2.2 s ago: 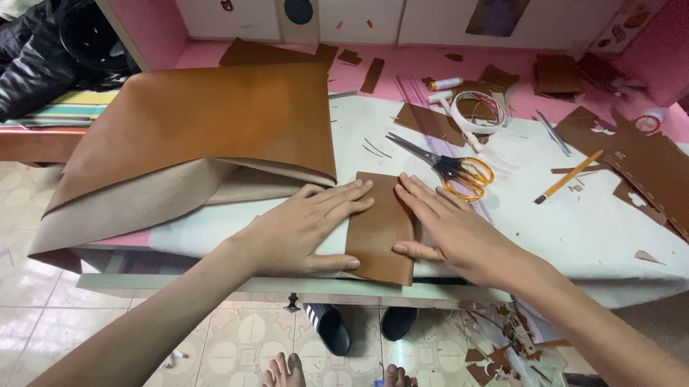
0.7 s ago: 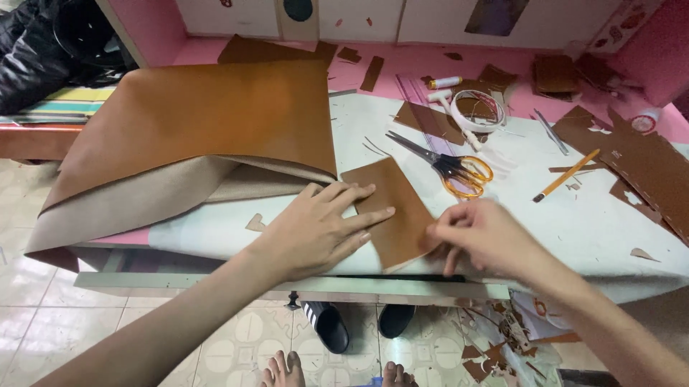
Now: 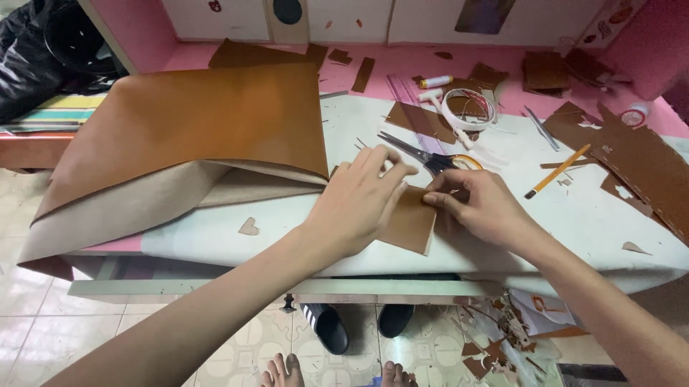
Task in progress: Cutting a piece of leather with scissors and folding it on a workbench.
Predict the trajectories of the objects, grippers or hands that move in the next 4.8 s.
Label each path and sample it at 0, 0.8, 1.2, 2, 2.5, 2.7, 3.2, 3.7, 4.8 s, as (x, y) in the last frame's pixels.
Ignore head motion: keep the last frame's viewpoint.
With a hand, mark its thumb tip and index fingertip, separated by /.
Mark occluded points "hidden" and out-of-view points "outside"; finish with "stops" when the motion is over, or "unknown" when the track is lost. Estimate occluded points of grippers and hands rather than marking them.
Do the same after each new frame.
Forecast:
small folded brown leather piece: (393, 215) (378, 236) (376, 235) (374, 234) (373, 227) stops
orange-handled scissors: (434, 162) (434, 162) (434, 162) (437, 162) (478, 171) (502, 170) (433, 207) (438, 213) (463, 309)
left hand: (405, 186)/(408, 177) (406, 204)/(417, 174) (396, 213)/(396, 187) (394, 213)/(378, 208) (387, 199)/(379, 203) (387, 202)/(373, 206) (386, 205)/(378, 203) (385, 193)/(382, 212) (392, 196)/(376, 216)
right hand: (429, 198)/(428, 198) (412, 201)/(411, 201) (409, 199)/(407, 203) (453, 171)/(458, 166) (488, 184)/(477, 190) (495, 202)/(484, 193) (423, 234)/(429, 230) (420, 241)/(426, 239) (462, 328)/(453, 346)

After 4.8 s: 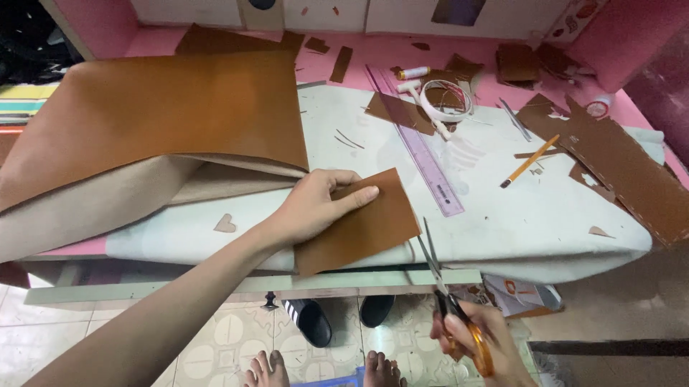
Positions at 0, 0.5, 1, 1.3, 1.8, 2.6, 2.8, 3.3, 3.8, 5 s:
orange-handled scissors: (446, 299) (436, 288) (436, 282) (437, 281) (437, 280) (437, 280) (440, 280) (442, 280) (441, 279) (436, 268)
right hand: (445, 318)/(437, 335) (434, 301)/(429, 326) (435, 293)/(430, 324) (438, 292)/(432, 321) (436, 291)/(434, 322) (436, 291)/(434, 320) (442, 295)/(447, 320) (441, 294)/(444, 319) (438, 296)/(436, 313) (431, 281)/(439, 310)

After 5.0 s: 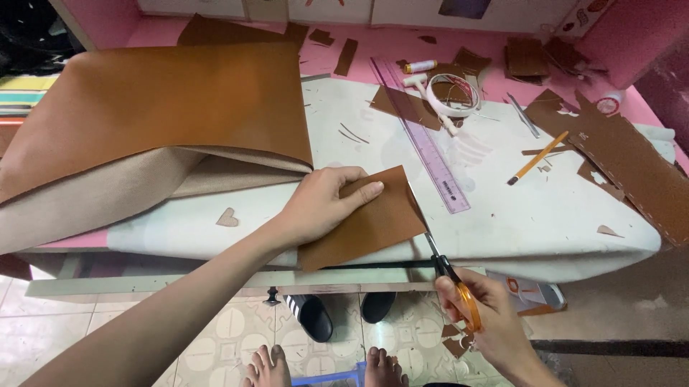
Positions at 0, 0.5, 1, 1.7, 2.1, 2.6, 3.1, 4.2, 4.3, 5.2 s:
orange-handled scissors: (442, 266) (437, 256) (440, 258) (435, 246) (436, 245) (435, 247) (431, 239) (428, 231) (428, 232) (431, 226)
right hand: (438, 279)/(445, 308) (435, 268)/(442, 300) (436, 272)/(445, 301) (432, 259)/(439, 289) (433, 258)/(443, 291) (431, 261)/(438, 291) (427, 250)/(440, 286) (422, 241)/(431, 277) (424, 242)/(433, 278) (423, 234)/(434, 275)

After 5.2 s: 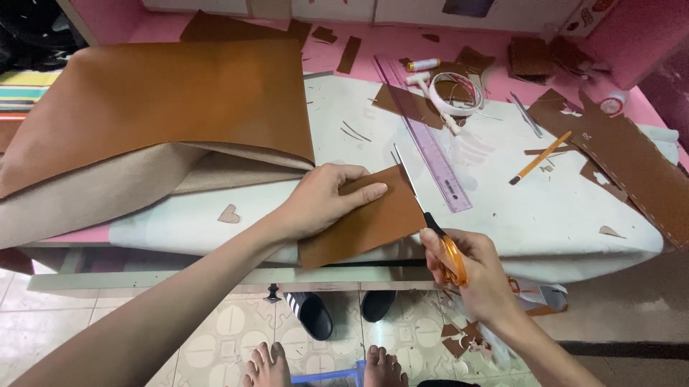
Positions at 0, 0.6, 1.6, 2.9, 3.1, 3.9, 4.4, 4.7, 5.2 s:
small folded brown leather piece: (362, 216) (362, 218) (361, 219) (369, 162) (374, 144) (373, 124) (372, 144) (363, 136) (383, 232)
orange-handled scissors: (432, 224) (432, 226) (428, 220) (485, 151) (488, 168) (515, 156) stops
thin brown leather strip: hidden hidden hidden (405, 215) (405, 215) (405, 215) (405, 215) (405, 215) (419, 173)
left hand: (385, 186)/(359, 205) (385, 188)/(364, 208) (388, 194)/(366, 210) (369, 114)/(351, 145) (369, 92)/(372, 117) (359, 82)/(341, 75) (384, 165)/(366, 108) (329, 133)/(325, 137) (345, 192)/(326, 213)
right hand: (424, 232)/(435, 272) (425, 237)/(435, 273) (422, 228)/(435, 263) (529, 165)/(519, 172) (500, 170)/(498, 177) (399, 131)/(396, 130) (363, 149)/(385, 160) (398, 147)/(403, 140) (432, 178)/(414, 169)

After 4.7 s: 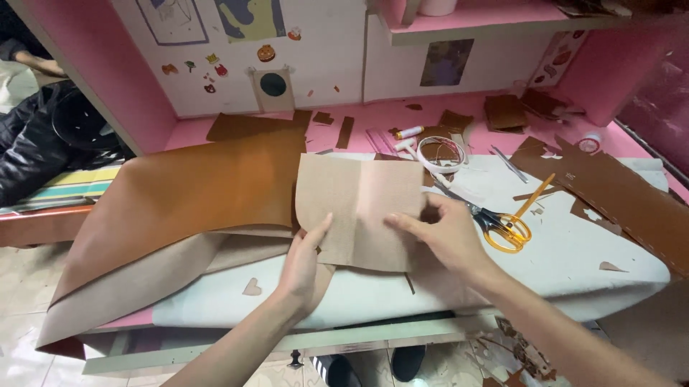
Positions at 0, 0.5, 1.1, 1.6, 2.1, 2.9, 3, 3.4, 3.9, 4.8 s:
small folded brown leather piece: (358, 213) (383, 297) (382, 351) (383, 348) (385, 271) (390, 272) (389, 272) (390, 269) (388, 270) (390, 264)
thin brown leather strip: (410, 283) (412, 237) (429, 214) hidden hidden hidden hidden hidden hidden hidden
left hand: (328, 217)/(327, 216) (346, 265)/(333, 285) (381, 342)/(366, 352) (379, 327)/(344, 330) (350, 244)/(355, 206) (368, 304)/(375, 273) (369, 309)/(380, 283) (393, 342)/(403, 296) (389, 333)/(399, 296) (382, 327)/(383, 284)
right hand: (388, 219)/(394, 211) (423, 242)/(406, 235) (463, 201)/(453, 191) (476, 192)/(468, 188) (397, 234)/(407, 238) (374, 256)/(359, 229) (376, 256)/(361, 228) (381, 244)/(383, 216) (383, 246)/(389, 223) (389, 249)/(386, 251)

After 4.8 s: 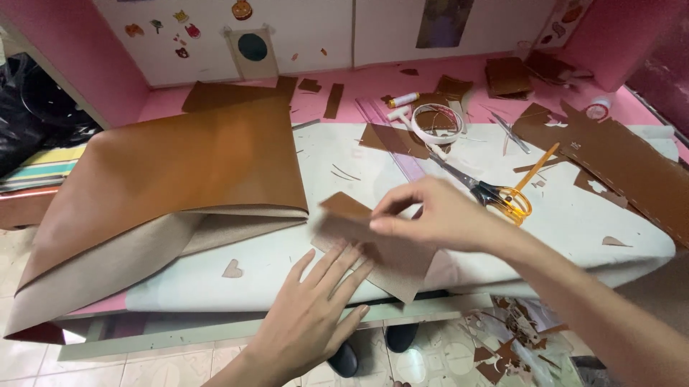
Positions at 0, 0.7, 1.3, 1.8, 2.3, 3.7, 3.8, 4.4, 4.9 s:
small folded brown leather piece: (377, 243) (374, 247) (382, 215) (359, 192) (362, 194) (357, 196) (360, 195) (366, 196) (353, 201)
left hand: (368, 309)/(370, 264) (351, 298)/(365, 266) (338, 236)/(328, 197) (344, 194)/(347, 178) (334, 193)/(344, 184) (328, 190)/(342, 184) (332, 186)/(344, 179) (346, 193)/(363, 198) (348, 194)/(354, 186)
right hand: (375, 227)/(372, 229) (367, 220)/(367, 203) (391, 189)/(398, 174) (372, 176)/(371, 176) (374, 178)/(370, 186) (373, 181)/(370, 189) (367, 175)/(367, 185) (371, 187)/(403, 147) (341, 219)/(351, 159)

